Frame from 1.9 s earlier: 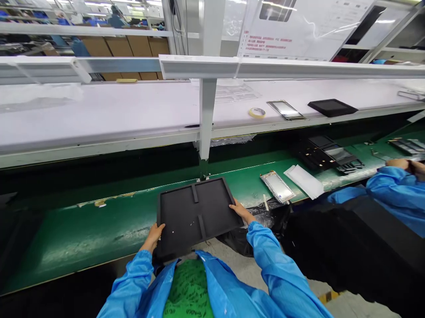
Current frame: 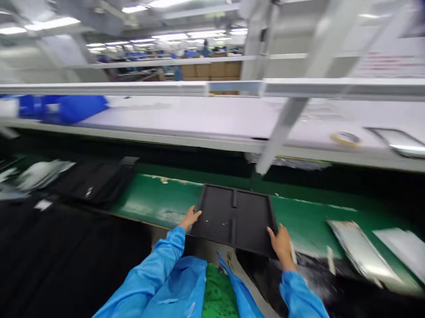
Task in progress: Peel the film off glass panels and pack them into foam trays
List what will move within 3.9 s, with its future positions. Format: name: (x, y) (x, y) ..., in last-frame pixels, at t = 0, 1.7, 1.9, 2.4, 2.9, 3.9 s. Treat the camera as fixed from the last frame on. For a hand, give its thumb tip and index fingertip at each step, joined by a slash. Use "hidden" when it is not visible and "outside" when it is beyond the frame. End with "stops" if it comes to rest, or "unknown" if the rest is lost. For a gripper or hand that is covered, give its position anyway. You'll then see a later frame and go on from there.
black foam tray: (234, 219) (98, 179) (106, 186) (113, 186) stops
black foam tray with two panels: hidden (109, 180) (118, 185) (121, 187) (121, 187) hidden
dark glossy display panel: hidden (120, 151) (120, 151) (139, 156) (144, 149) (240, 235)
left hand: (201, 212)/(196, 208) (93, 192)/(94, 193) (99, 200)/(99, 200) unknown
right hand: (267, 223)/(276, 221) (115, 159)/(117, 167) (124, 163)/(126, 171) (142, 165)/(143, 161) (140, 153)/(144, 152) (246, 241)/(248, 238)

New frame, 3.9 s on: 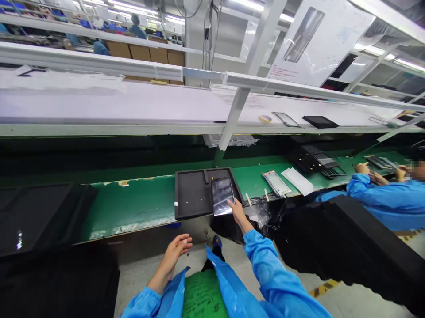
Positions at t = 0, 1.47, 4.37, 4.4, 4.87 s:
gold-edged glass panel: (276, 183) (276, 183) (252, 201) (254, 202) (270, 220)
right hand: (226, 199)/(226, 198) (273, 243)/(271, 234) unknown

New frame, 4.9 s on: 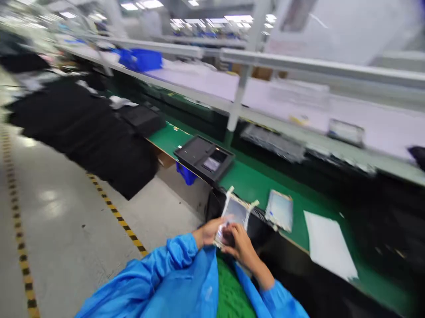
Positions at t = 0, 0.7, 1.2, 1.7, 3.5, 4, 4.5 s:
gold-edged glass panel: (233, 221) (247, 239) (274, 256) (250, 260) (201, 192) (216, 199) (231, 207)
clear protective film: hidden hidden hidden (329, 277) (236, 222) hidden hidden
left hand: (228, 219)/(231, 231) (245, 233)/(253, 245) (258, 271)/(256, 264) (235, 248)/(235, 251) (199, 197)/(197, 202) unknown
right hand: (221, 249)/(223, 235) (239, 259)/(238, 262) (250, 257)/(249, 255) (349, 263)/(342, 259) (250, 219)/(248, 226) unknown

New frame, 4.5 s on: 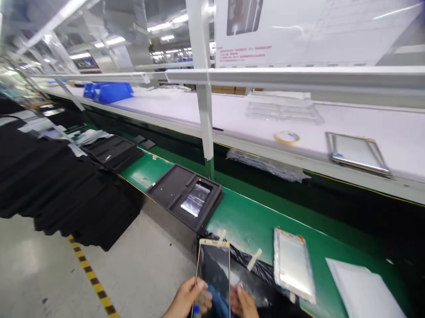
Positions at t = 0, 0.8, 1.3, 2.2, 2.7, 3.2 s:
gold-edged glass panel: (213, 278) (371, 166) (351, 152) stops
left hand: (203, 278)/(205, 286) (206, 293)/(211, 287) (196, 297)/(199, 292) (199, 303)/(199, 297) (187, 303)/(190, 298) (194, 303)/(195, 298)
right hand: (239, 286)/(232, 286) (400, 179)/(420, 173) (391, 154)/(393, 152) (280, 281)/(281, 263) (278, 273)/(289, 258) (278, 302)/(279, 280)

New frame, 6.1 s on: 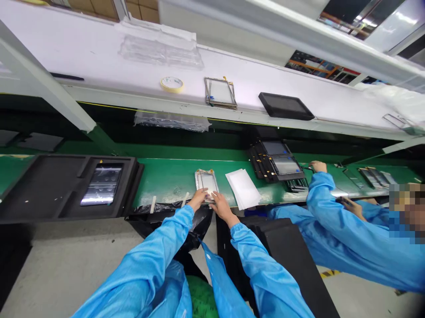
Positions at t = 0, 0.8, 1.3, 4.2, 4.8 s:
gold-edged glass panel: (207, 185) (151, 249) (94, 284) (210, 76) (202, 77)
left hand: (209, 189)/(209, 190) (136, 272)/(151, 240) (75, 299)/(101, 277) (15, 204)/(45, 205) outside
right hand: (211, 205)/(209, 196) (192, 213)/(194, 216) (132, 247)/(144, 246) (201, 73)/(209, 84) (72, 146)/(76, 139)

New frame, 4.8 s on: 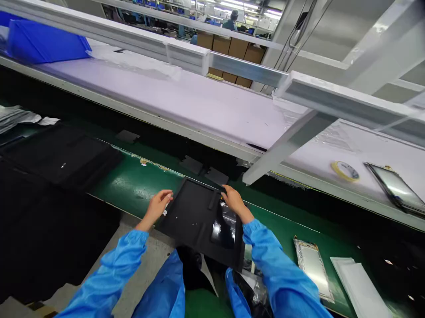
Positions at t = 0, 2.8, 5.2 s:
silver-backed display panel: (216, 177) (181, 205) (196, 197)
right hand: (222, 194)/(220, 186) (197, 205)/(201, 201) (164, 155)/(162, 154)

